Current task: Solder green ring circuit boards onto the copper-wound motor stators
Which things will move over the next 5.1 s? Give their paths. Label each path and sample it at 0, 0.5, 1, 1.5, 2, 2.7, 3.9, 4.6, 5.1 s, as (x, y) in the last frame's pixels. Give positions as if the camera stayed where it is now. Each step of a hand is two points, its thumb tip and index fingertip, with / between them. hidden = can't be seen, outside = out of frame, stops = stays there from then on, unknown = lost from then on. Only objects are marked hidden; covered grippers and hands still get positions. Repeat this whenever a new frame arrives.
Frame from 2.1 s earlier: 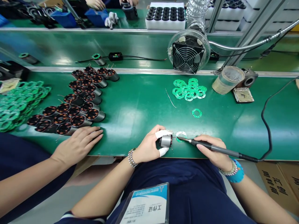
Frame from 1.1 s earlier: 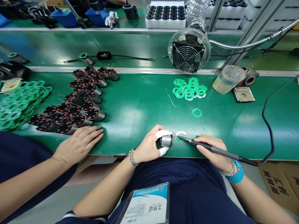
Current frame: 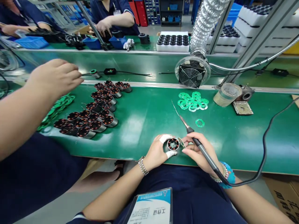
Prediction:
soldering iron: (201, 147) (184, 145) (186, 143) (180, 146) (198, 155) (201, 159) (185, 143) (185, 150) (182, 151)
green ring circuit board: (182, 143) (172, 143) (174, 144) (172, 144) (174, 143) (174, 143) (173, 142) (174, 148) hidden
left hand: (177, 153)/(174, 139) (166, 146)/(168, 147) (172, 146)/(170, 145) (171, 144)/(169, 144) (169, 144)/(167, 144) (168, 144)/(167, 143) (167, 144)/(167, 142) (174, 149)/(170, 149) (173, 150)/(171, 150)
right hand: (185, 149)/(188, 137) (171, 150)/(169, 136) (173, 149)/(171, 137) (173, 143)/(167, 142) (185, 150)/(179, 144) (186, 154)/(179, 150) (175, 146)/(170, 138) (177, 147)/(172, 143) (175, 146)/(169, 140)

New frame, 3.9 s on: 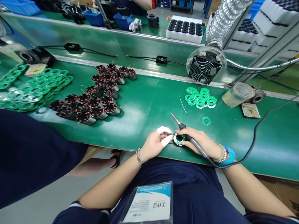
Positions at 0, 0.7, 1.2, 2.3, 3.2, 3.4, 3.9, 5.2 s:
soldering iron: (192, 141) (193, 147) (190, 148) (218, 159) (200, 150) (202, 153) (197, 152) (220, 165)
copper-wound motor stator: (178, 140) (181, 145) (180, 145) (183, 143) stops
green ring circuit board: (179, 138) (181, 144) hidden (183, 142) stops
left hand: (174, 140)/(173, 137) (181, 146)/(176, 145) (181, 146)/(177, 145) (178, 141)/(177, 142) (182, 151)/(183, 151) (183, 149)/(182, 149) (184, 149)/(180, 148) (180, 145)/(178, 145)
right hand: (181, 142)/(177, 134) (185, 144)/(180, 139) (182, 143)/(177, 136) (201, 153)/(195, 149) (189, 148)/(186, 138) (190, 148)/(185, 143) (187, 146)/(182, 142) (205, 159)/(198, 155)

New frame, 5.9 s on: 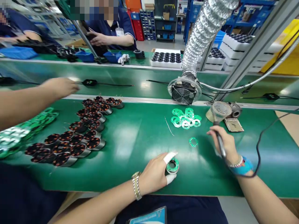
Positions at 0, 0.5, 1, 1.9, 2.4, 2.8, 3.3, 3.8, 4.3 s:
soldering iron: (219, 139) (201, 147) (193, 153) (187, 178) (193, 184) (184, 183) (209, 184) (208, 183) (210, 185)
copper-wound motor stator: (172, 167) (154, 87) (141, 97) (141, 97) (141, 97) (141, 97) hidden hidden hidden
green ring circuit board: (173, 165) (154, 85) (140, 95) (140, 95) (140, 95) (140, 95) hidden hidden hidden
copper-wound motor stator: (119, 104) (119, 104) (131, 122) (163, 171) (163, 175) (164, 175) (163, 169) stops
green ring circuit board: (193, 142) (191, 140) (186, 148) (173, 169) (176, 170) (173, 171) (178, 165) stops
left hand: (173, 171)/(176, 150) (160, 93)/(152, 83) unknown
right hand: (212, 134)/(210, 128) (194, 148)/(191, 140) (189, 153)/(184, 147) (179, 175)/(173, 169) (179, 178)/(178, 174) (178, 174)/(172, 172) (196, 178)/(192, 174) stops

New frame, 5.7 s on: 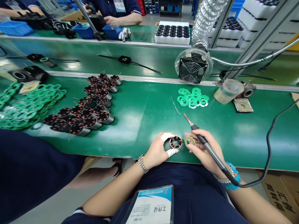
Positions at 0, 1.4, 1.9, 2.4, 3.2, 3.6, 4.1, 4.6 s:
soldering iron: (206, 144) (193, 140) (184, 142) (188, 144) (207, 152) (207, 154) (192, 144) (192, 148)
green ring circuit board: (190, 142) (176, 142) (174, 142) (175, 142) (177, 142) stops
left hand: (178, 150)/(176, 137) (174, 141)/(172, 142) (173, 140)/(171, 142) (173, 139)/(170, 140) (172, 141)/(171, 142) (172, 141)/(170, 142) (172, 141)/(170, 141) (174, 144)/(172, 143)
right hand: (190, 146)/(193, 134) (175, 143)/(174, 132) (175, 138)/(169, 132) (178, 139)/(174, 133) (192, 149)/(187, 146) (192, 150)/(186, 147) (182, 146)/(177, 137) (179, 146)/(178, 136)

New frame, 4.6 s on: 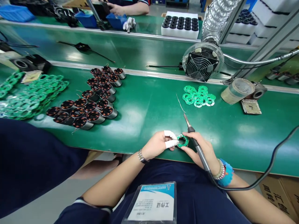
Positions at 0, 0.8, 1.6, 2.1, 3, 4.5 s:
soldering iron: (198, 149) (211, 152) (217, 157) (199, 147) (205, 154) (261, 115)
copper-wound motor stator: (182, 142) (179, 142) (176, 142) (182, 144) (182, 145) (196, 139)
green ring circuit board: (183, 141) (179, 141) (176, 141) (182, 143) (183, 144) (200, 137)
left hand: (179, 143)/(176, 142) (179, 143)/(176, 144) (177, 143)/(175, 142) (175, 146)/(174, 142) (179, 146)/(176, 146) (186, 156)/(186, 132)
right hand: (184, 146)/(184, 136) (195, 144)/(192, 140) (200, 152)/(194, 148) (186, 146)/(182, 136) (191, 147)/(187, 145) (251, 102)/(255, 95)

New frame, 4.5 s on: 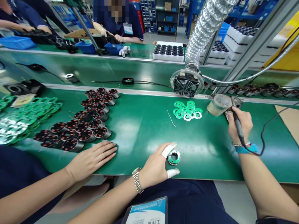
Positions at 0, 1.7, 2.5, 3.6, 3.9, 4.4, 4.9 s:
soldering iron: (238, 126) (191, 149) (190, 170) (207, 168) (205, 166) (206, 167) (203, 168)
copper-wound motor stator: (174, 158) (135, 93) stops
green ring circuit board: (174, 157) (134, 85) stops
copper-wound motor stator: (109, 100) hidden (164, 166) (165, 158) stops
green ring circuit board: hidden (185, 133) (175, 157) (178, 155) stops
right hand: (228, 115)/(230, 109) (190, 149)/(182, 145) (179, 169)/(177, 162) (195, 164)/(191, 160) (193, 164)/(190, 161) (194, 164)/(190, 161) (192, 163)/(187, 159)

